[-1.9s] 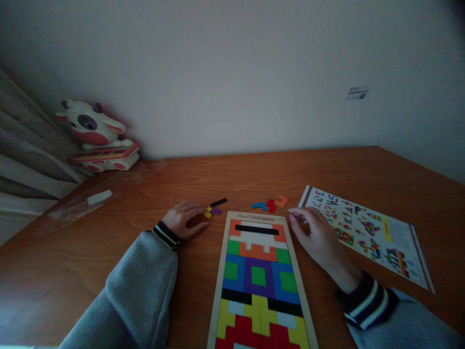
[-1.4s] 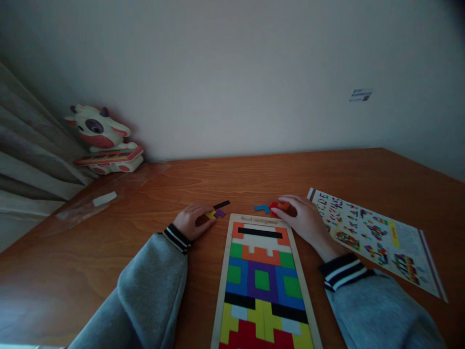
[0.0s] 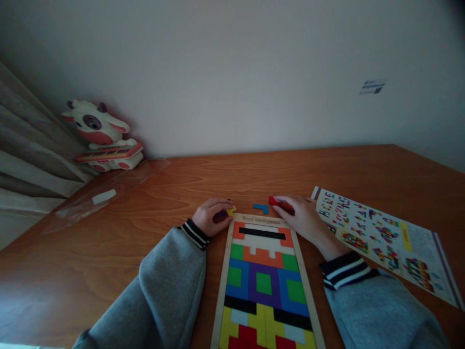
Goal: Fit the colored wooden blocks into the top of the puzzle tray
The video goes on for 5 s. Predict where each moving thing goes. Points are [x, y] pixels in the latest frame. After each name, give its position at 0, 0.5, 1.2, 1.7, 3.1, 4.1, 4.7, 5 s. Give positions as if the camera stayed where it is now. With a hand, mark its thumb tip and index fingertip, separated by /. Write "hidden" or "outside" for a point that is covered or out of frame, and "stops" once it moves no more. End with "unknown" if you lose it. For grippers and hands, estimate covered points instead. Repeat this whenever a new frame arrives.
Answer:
yellow wooden block: [231, 210] [231, 207] [257, 209] [264, 213] [286, 205] stops
black wooden bar: [274, 235] [274, 235] [274, 235] [274, 235] [273, 233] [289, 203] [282, 210] [282, 210]
orange U-shaped block: [287, 238] [287, 238] [287, 238] [287, 238] [287, 238] [287, 238] [286, 236] [287, 227]
left hand: [231, 218]/[234, 209] [231, 215]/[232, 205] [228, 220]/[233, 213] [219, 220]/[225, 215] [236, 232]/[242, 228] [237, 238]/[245, 234] stops
right hand: [276, 206]/[273, 200] [278, 205]/[275, 202] [264, 211]/[260, 208] [269, 212]/[264, 207] [260, 239]/[258, 231] [291, 204]/[288, 205] [284, 246]/[285, 232] [285, 230]/[281, 228]

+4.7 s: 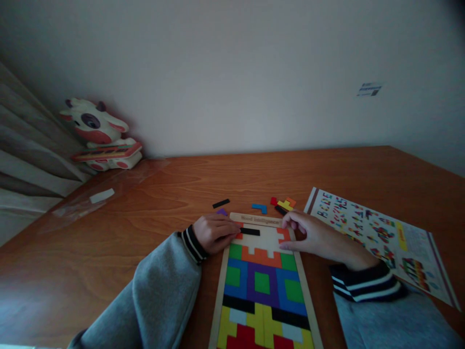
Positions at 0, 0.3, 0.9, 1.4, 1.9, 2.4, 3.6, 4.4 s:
blue L-shaped block: [260, 207] [260, 207] [260, 207] [254, 207] [241, 241] [240, 242] [240, 241] [244, 240]
orange U-shaped block: [284, 236] [285, 227] [295, 208] [296, 211] stops
right hand: [282, 246]/[284, 232] [284, 230]/[280, 228] [283, 205]/[281, 202] [260, 206]/[263, 206] [255, 245]/[251, 247] [252, 250]/[248, 245] [250, 261]/[249, 241] [280, 201]/[279, 196]

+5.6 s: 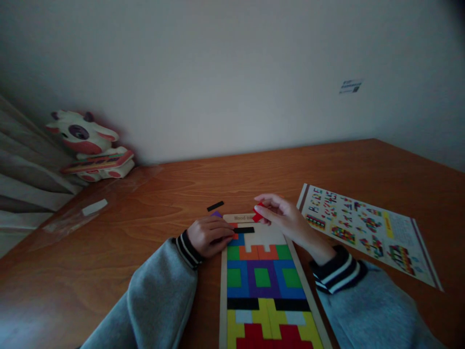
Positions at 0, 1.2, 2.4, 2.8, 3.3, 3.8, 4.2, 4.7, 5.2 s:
red wooden block: [258, 215] [252, 234] [248, 245] stops
black wooden bar: [244, 230] [244, 230] [244, 230] [244, 230] [244, 230] [244, 230] [241, 230] [240, 231] [273, 198]
right hand: [258, 208]/[256, 202] [252, 227]/[251, 224] [247, 243]/[251, 238] [272, 207]/[271, 207] [280, 209]/[279, 209] [261, 221]/[260, 219] [247, 230]/[249, 227] [244, 231]/[246, 231] [276, 201]/[276, 199]

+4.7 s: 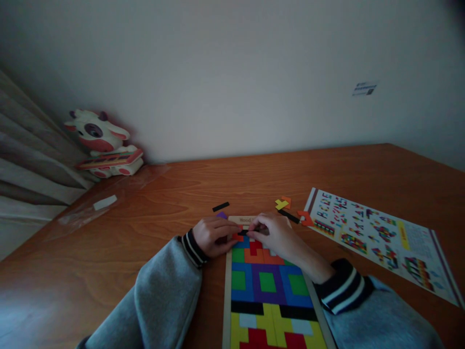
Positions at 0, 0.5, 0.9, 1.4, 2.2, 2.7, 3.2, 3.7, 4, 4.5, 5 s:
yellow wooden block: [281, 205] [281, 205] [281, 205] [280, 204] [295, 191] [292, 189] [284, 194] [279, 198] [278, 198] [275, 203] [275, 203]
purple wooden block: [222, 215] [222, 215] [222, 215] [222, 215] [222, 215] [220, 217] [221, 218] [241, 225] [243, 222] [242, 225] [245, 226]
black wooden bar: [246, 233] [279, 201] [294, 200] hidden hidden hidden hidden [303, 199] stops
left hand: [235, 243]/[241, 233] [235, 243]/[242, 230] [239, 249]/[247, 242] [238, 243]/[245, 240] [218, 214]/[220, 207] [222, 221]/[225, 215] [224, 220]/[227, 215] [236, 224]/[241, 220] [238, 223]/[243, 212] [243, 220]/[244, 213] [249, 224]/[251, 222]
right hand: [250, 233]/[251, 233] [283, 204]/[283, 202] [299, 202]/[296, 201] [279, 208]/[282, 202] [303, 189]/[297, 189] [292, 196]/[296, 188] [287, 198]/[285, 194] [282, 200]/[279, 196] [281, 200]/[278, 197] [279, 203]/[275, 201] [279, 204]/[274, 202]

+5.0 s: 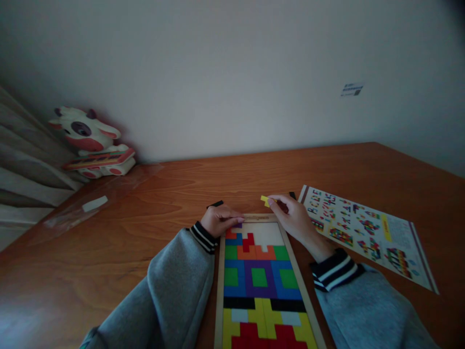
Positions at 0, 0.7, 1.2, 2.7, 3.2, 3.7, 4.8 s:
yellow wooden block: [266, 201] [264, 204] [250, 213] [247, 230] stops
left hand: [242, 221]/[244, 219] [243, 226]/[246, 221] [237, 221]/[243, 219] [245, 255]/[253, 253] [218, 208]/[220, 201] [217, 209]/[219, 204] [222, 210]/[223, 207]
right hand: [270, 201]/[266, 199] [263, 206]/[263, 203] [251, 214]/[252, 226] [283, 198]/[281, 198] [284, 205]/[287, 200] [293, 222]/[289, 209] [292, 221]/[296, 212]

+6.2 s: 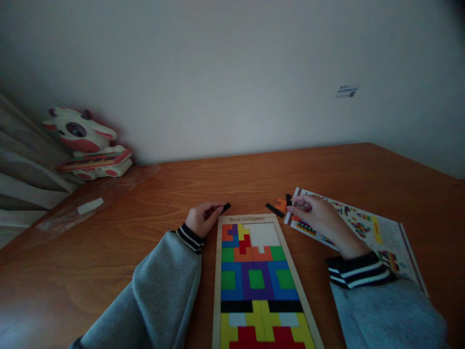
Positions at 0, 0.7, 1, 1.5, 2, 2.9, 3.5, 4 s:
black wooden bar: [224, 208] [227, 208] [229, 212] [231, 213] [231, 214] [232, 214] [235, 216] [237, 219]
black wooden bar: [275, 210] [274, 210] [275, 212] [270, 203] [261, 225] [251, 226] stops
left hand: [221, 209]/[225, 205] [225, 215]/[227, 203] [226, 218]/[231, 207] [227, 219]/[233, 209] [228, 219]/[234, 211] [228, 220]/[236, 211] [230, 222]/[236, 216] [232, 223]/[236, 220]
right hand: [290, 206]/[291, 204] [279, 213]/[280, 212] [282, 216]/[280, 214] [276, 208]/[273, 202] [267, 223]/[265, 223] [256, 228]/[249, 227] [280, 205]/[281, 202] [290, 204]/[288, 195]

